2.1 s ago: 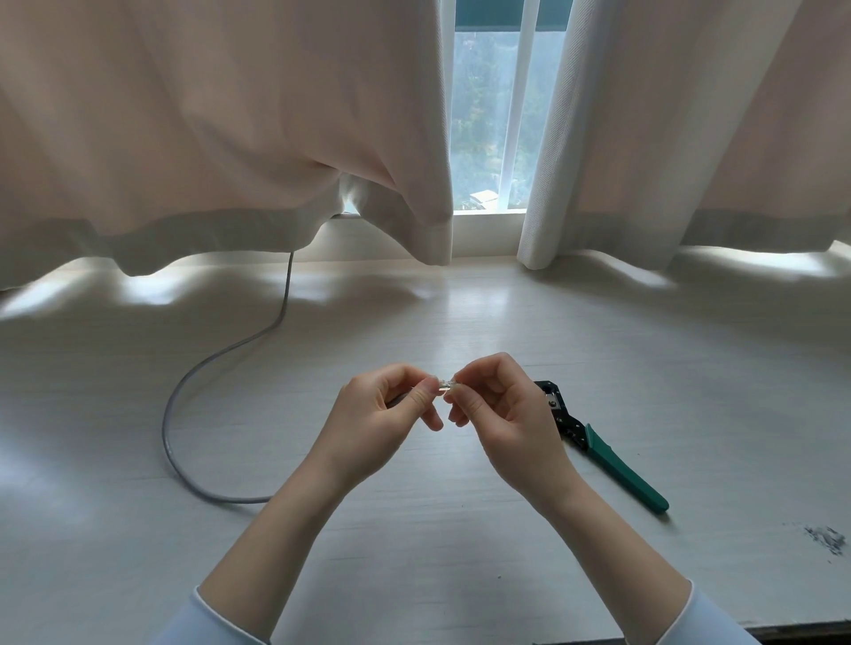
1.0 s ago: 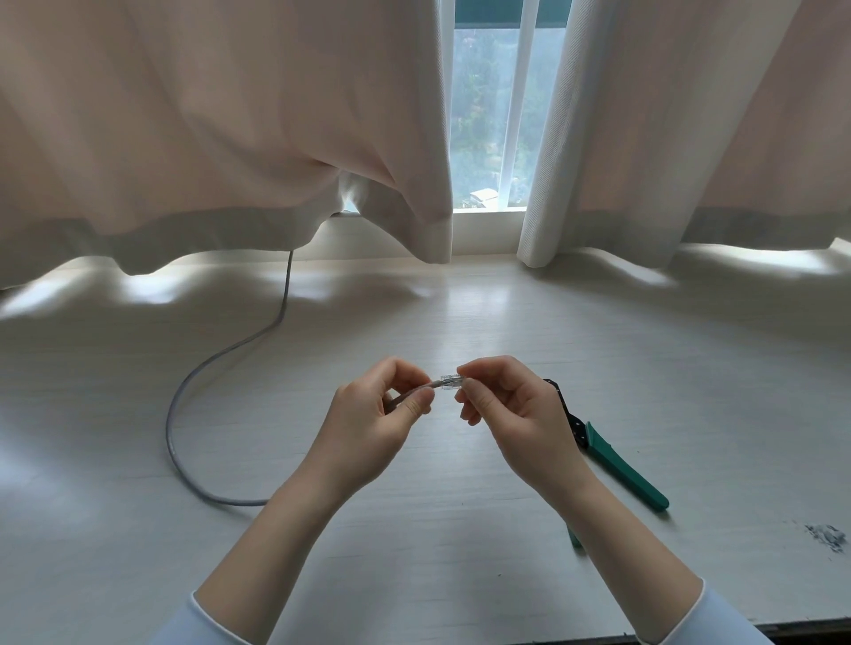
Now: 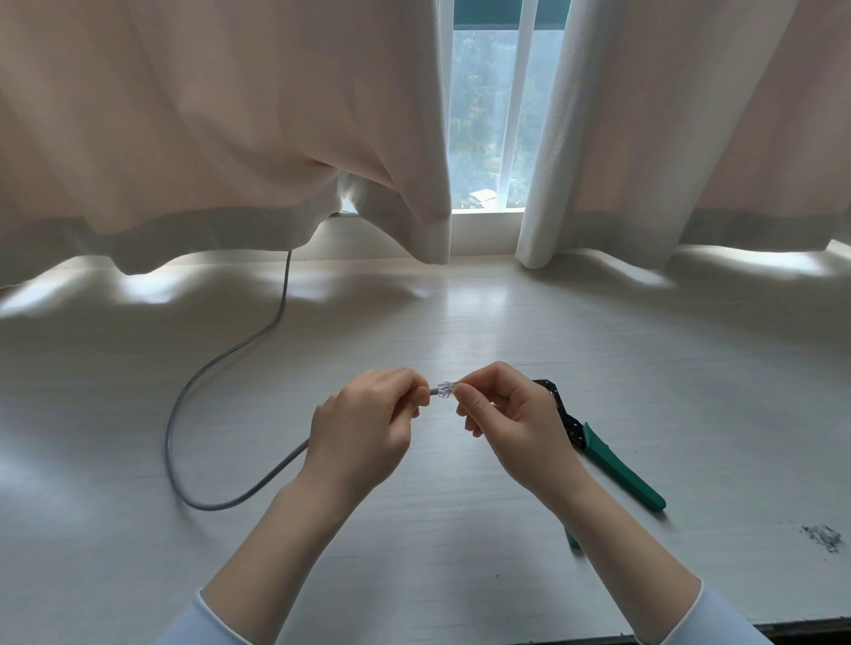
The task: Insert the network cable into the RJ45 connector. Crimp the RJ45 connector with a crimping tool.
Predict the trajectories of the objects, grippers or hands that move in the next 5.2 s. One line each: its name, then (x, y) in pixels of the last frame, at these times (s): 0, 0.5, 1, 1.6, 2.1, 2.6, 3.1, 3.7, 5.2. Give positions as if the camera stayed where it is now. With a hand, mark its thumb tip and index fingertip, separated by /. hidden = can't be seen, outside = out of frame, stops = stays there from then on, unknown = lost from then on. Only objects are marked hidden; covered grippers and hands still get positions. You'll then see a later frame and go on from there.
clear RJ45 connector: (447, 390) (446, 393) (446, 392) (451, 391) (442, 388) (442, 385) (441, 381) (442, 380) (442, 359)
green-handled crimping tool: (580, 438) (580, 438) (580, 438) (580, 438) (566, 439) (563, 440) (556, 402) (542, 403) (521, 406)
left hand: (408, 391)/(421, 399) (444, 392)/(436, 382) (443, 382)/(443, 400) (439, 384)/(439, 402) (429, 381)/(429, 397) (429, 378)/(431, 396) (428, 374)/(429, 391) (429, 374)/(431, 394) (430, 355)/(430, 374)
right hand: (456, 390)/(457, 398) (452, 394)/(455, 408) (451, 398)/(452, 401) (481, 396)/(484, 380) (531, 469)/(596, 446) (540, 471)/(584, 444) (533, 425)/(558, 406) (546, 443)/(504, 416) (501, 440)/(455, 399)

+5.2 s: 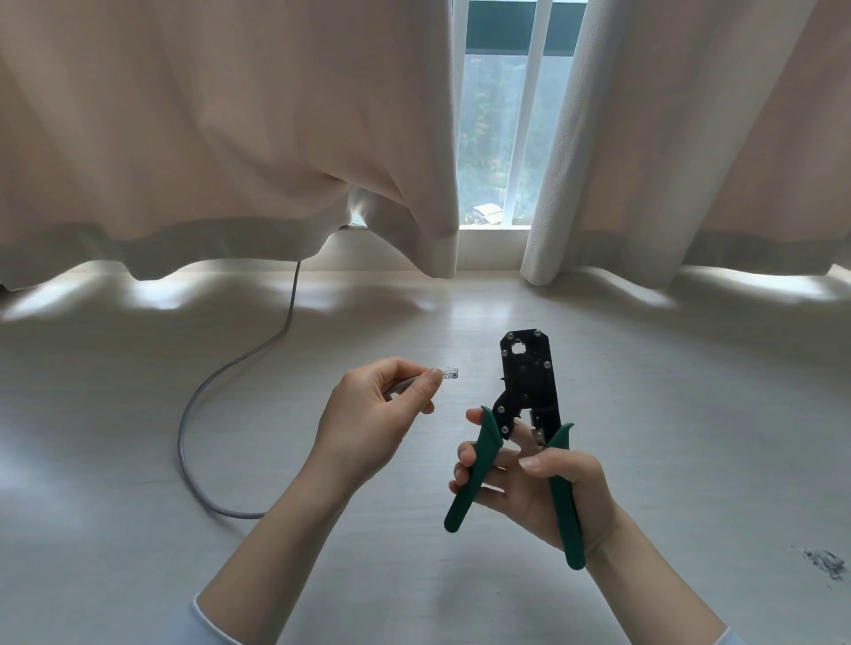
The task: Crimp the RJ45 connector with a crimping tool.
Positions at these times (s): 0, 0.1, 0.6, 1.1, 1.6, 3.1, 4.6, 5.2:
gray network cable: (181, 432) (181, 432) (205, 431) (214, 429) (214, 429) (217, 429) (204, 424) (191, 427)
clear RJ45 connector: (449, 374) (451, 372) (492, 361) (510, 349) (509, 350) (501, 352) (461, 346) (460, 359)
green-handled crimping tool: (527, 423) (525, 424) (516, 425) (516, 423) (516, 422) (511, 422) (491, 417) (483, 419)
left hand: (438, 369)/(437, 387) (438, 367)/(436, 385) (484, 353)/(469, 372) (504, 340)/(482, 363) (508, 340)/(484, 363) (500, 341)/(476, 363) (448, 338)/(441, 352) (438, 354)/(443, 365)
right hand: (505, 456)/(460, 413) (503, 461)/(457, 413) (490, 465)/(447, 417) (488, 468)/(445, 417) (484, 468)/(451, 415) (476, 466)/(445, 415) (466, 473)/(446, 419) (452, 461)/(465, 445)

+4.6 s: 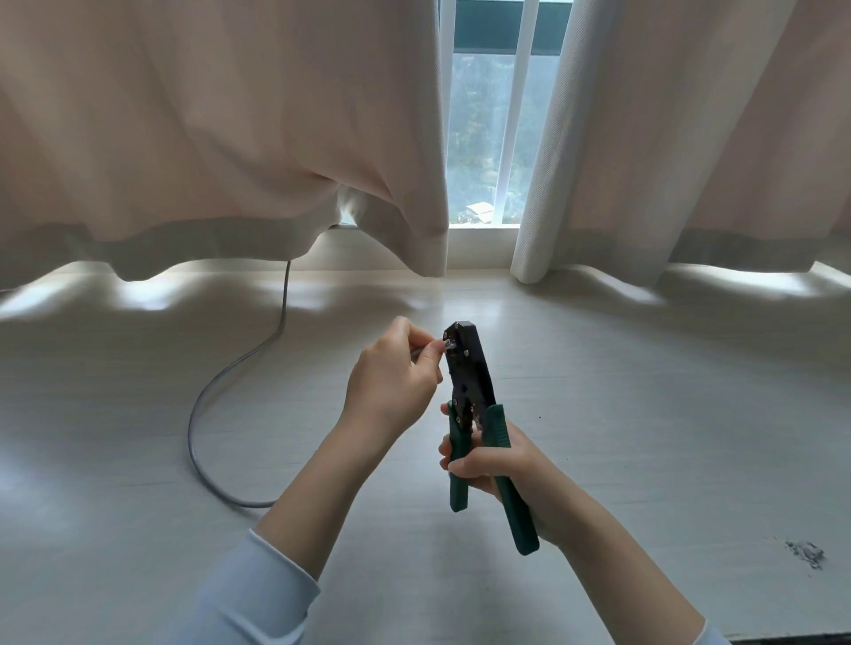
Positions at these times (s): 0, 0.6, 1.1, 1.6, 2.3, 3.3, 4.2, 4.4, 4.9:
gray network cable: (190, 426) (177, 429) (175, 428) (175, 427) (171, 427) stops
clear RJ45 connector: (449, 344) (449, 357) (446, 357) (447, 360) (445, 360) (443, 360) hidden hidden (447, 363)
left hand: (436, 337)/(429, 350) (427, 353)/(432, 364) (426, 352)/(430, 363) (428, 355)/(432, 365) (426, 355)/(430, 363) (423, 356)/(429, 365) (447, 354)/(439, 362) stops
right hand: (454, 470)/(435, 417) (441, 459)/(454, 443) (439, 449)/(447, 444) (446, 452)/(450, 448) (444, 454)/(450, 447) (441, 452)/(448, 448) stops

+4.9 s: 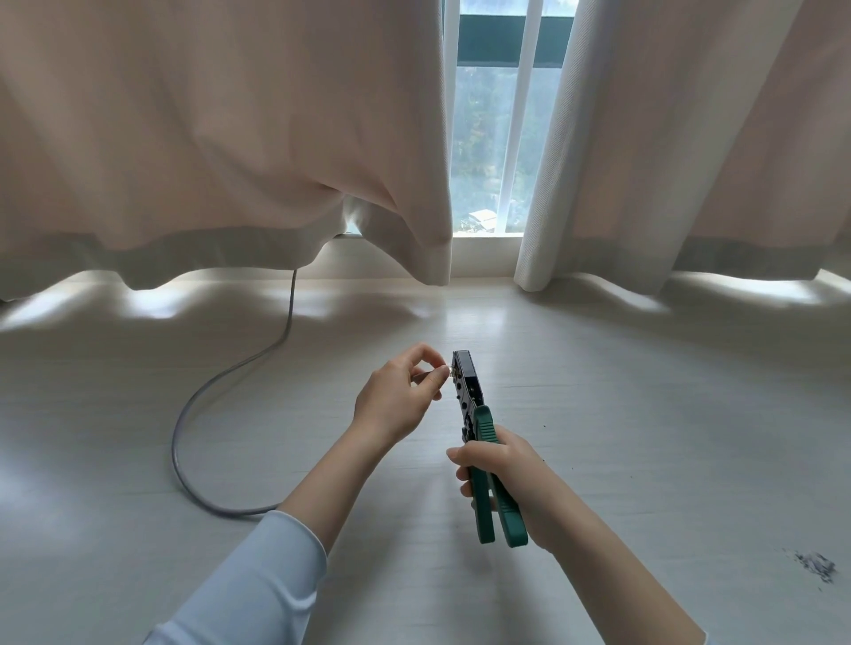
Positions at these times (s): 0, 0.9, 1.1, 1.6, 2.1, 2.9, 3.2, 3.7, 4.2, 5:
gray network cable: (174, 435) (166, 434) (166, 434) (166, 431) (167, 432) (162, 434) (163, 433) (159, 435) (150, 440) (143, 446)
clear RJ45 connector: (452, 372) (445, 374) (446, 373) (448, 374) (449, 378) (450, 381) (453, 387) (447, 400) (450, 437) (445, 461)
green-handled crimping tool: (480, 427) (503, 432) (518, 436) (540, 448) (536, 457) (538, 465) stops
left hand: (448, 363)/(443, 371) (438, 368)/(432, 377) (437, 368)/(434, 376) (439, 370)/(434, 377) (441, 371)/(437, 380) (442, 378)/(438, 384) (444, 384)/(441, 390) (436, 399)/(437, 403) (423, 439)/(428, 441) (422, 458)/(429, 457)
right hand: (447, 456)/(455, 453) (474, 435)/(495, 432) (486, 446)/(522, 437) (492, 457)/(551, 451) (491, 464)/(553, 461) (497, 413)/(524, 390) (461, 397)/(466, 373) (455, 402)/(453, 404) (456, 435)/(455, 435) (450, 457)/(450, 455)

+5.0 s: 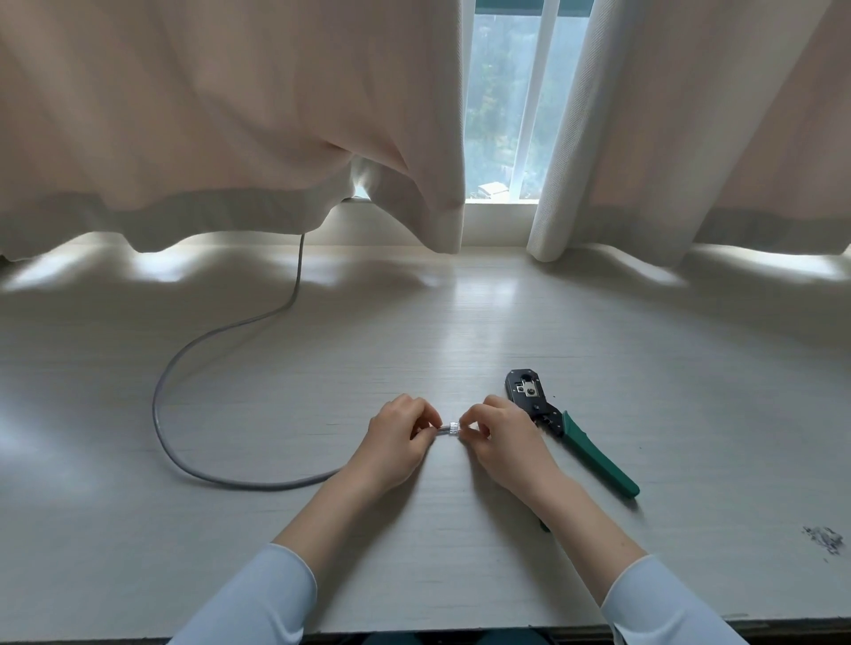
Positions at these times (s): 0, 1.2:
right hand: (459, 424)/(459, 422) (463, 426)/(465, 401)

